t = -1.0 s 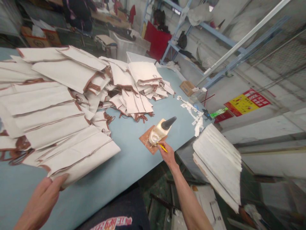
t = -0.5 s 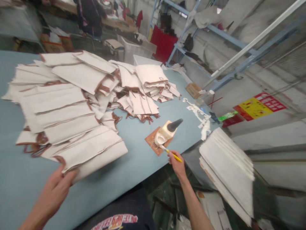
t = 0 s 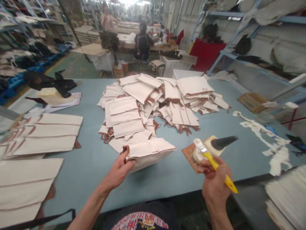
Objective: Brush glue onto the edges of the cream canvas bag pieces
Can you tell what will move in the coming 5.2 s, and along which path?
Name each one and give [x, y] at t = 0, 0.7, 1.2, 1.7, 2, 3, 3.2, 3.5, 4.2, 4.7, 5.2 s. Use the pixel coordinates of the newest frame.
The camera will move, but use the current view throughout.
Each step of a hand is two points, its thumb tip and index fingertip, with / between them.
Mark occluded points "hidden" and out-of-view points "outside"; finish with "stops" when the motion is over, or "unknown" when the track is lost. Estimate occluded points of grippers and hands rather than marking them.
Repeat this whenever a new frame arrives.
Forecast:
yellow-handled glue brush: [214, 165] [177, 144] [204, 154] [184, 152] [174, 151] [153, 173] [144, 175] [149, 181] [159, 195] [145, 190] [141, 181]
cream canvas bag with brown trim: [140, 152] [144, 165] [166, 189] [146, 174] [140, 177] [135, 186] [132, 186] [133, 187] [132, 185] [128, 186] [125, 183]
right hand: [218, 166]/[211, 159] [166, 152]/[165, 144] [222, 165]/[202, 153] unknown

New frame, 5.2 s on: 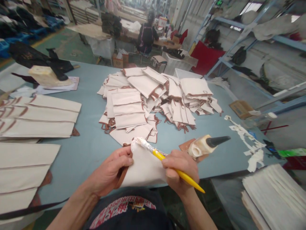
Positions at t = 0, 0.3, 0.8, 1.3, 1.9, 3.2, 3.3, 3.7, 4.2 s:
yellow-handled glue brush: [167, 162] [167, 165] [155, 167] [152, 169] [169, 171] [179, 172] [177, 177] [180, 180] [176, 178]
left hand: [138, 161]/[147, 152] [139, 161]/[146, 152] [140, 161]/[139, 158] [140, 161]/[140, 155] [141, 169]/[143, 162] [141, 178]/[147, 187] stops
right hand: [170, 176]/[163, 166] [170, 177]/[163, 165] [157, 183]/[150, 170] [152, 183]/[147, 173] [179, 182]/[165, 175] [187, 158]/[181, 172] [183, 158]/[178, 174] [183, 161]/[179, 176] [176, 165]/[174, 181]

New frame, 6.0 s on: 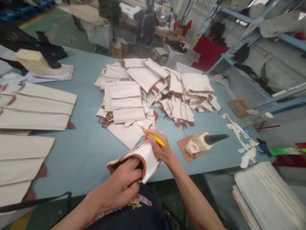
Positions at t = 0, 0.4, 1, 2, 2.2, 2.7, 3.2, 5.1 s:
yellow-handled glue brush: [151, 135] [160, 137] [179, 153] [186, 163] [190, 169] [172, 174] [178, 167] [180, 157]
cream canvas bag with brown trim: [141, 160] [141, 151] [146, 169] [146, 165] [137, 152] [134, 152] [134, 150] hidden
left hand: [135, 179]/[141, 187] [137, 160]/[137, 160] [139, 165]/[136, 165] [131, 166]/[128, 176] [132, 164]/[133, 178] [132, 164]/[134, 175] [131, 161]/[134, 173] unknown
right hand: [149, 135]/[142, 134] [155, 140]/[149, 133] [182, 145]/[170, 151] [186, 162]/[172, 158] [182, 165]/[172, 165] [166, 169]/[159, 173] [177, 162]/[165, 166] [175, 153]/[165, 152]

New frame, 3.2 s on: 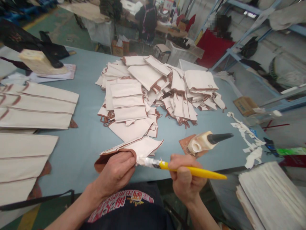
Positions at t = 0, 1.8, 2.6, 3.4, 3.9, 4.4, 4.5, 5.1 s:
yellow-handled glue brush: [179, 169] [182, 158] [180, 180] [162, 137] [184, 141] [183, 154] [176, 153] [173, 157]
cream canvas bag with brown trim: [135, 149] hidden [135, 153] [146, 164] [149, 154] [149, 165] [147, 165] [140, 143]
right hand: [179, 163]/[166, 167] [176, 154]/[165, 152] [169, 175]/[160, 179] [159, 136]/[153, 131] [183, 142]/[172, 138] [171, 149]/[160, 149] [167, 149]/[158, 150] [163, 154]/[156, 157]

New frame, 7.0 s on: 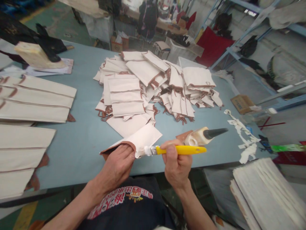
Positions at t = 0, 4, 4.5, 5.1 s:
yellow-handled glue brush: [171, 150] hidden hidden [187, 145]
cream canvas bag with brown trim: [139, 141] [45, 100] stops
cream canvas bag with brown trim: [126, 97] [126, 97] [124, 97] [122, 131]
left hand: [131, 156]/[140, 159] [62, 84]/[60, 82] [113, 94]/[111, 94] [118, 141]/[117, 142]

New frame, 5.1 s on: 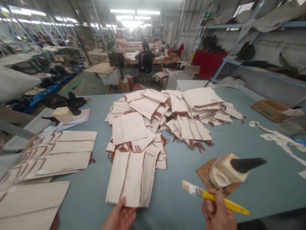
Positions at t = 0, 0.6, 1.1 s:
yellow-handled glue brush: [213, 197] [233, 225] [229, 228]
cream canvas bag with brown trim: [131, 178] [136, 195] [133, 199]
left hand: [128, 193]/[128, 192] [146, 164]/[145, 160] [139, 171]/[138, 173]
right hand: [215, 189]/[207, 192] [236, 214]/[225, 216] [233, 220]/[221, 219]

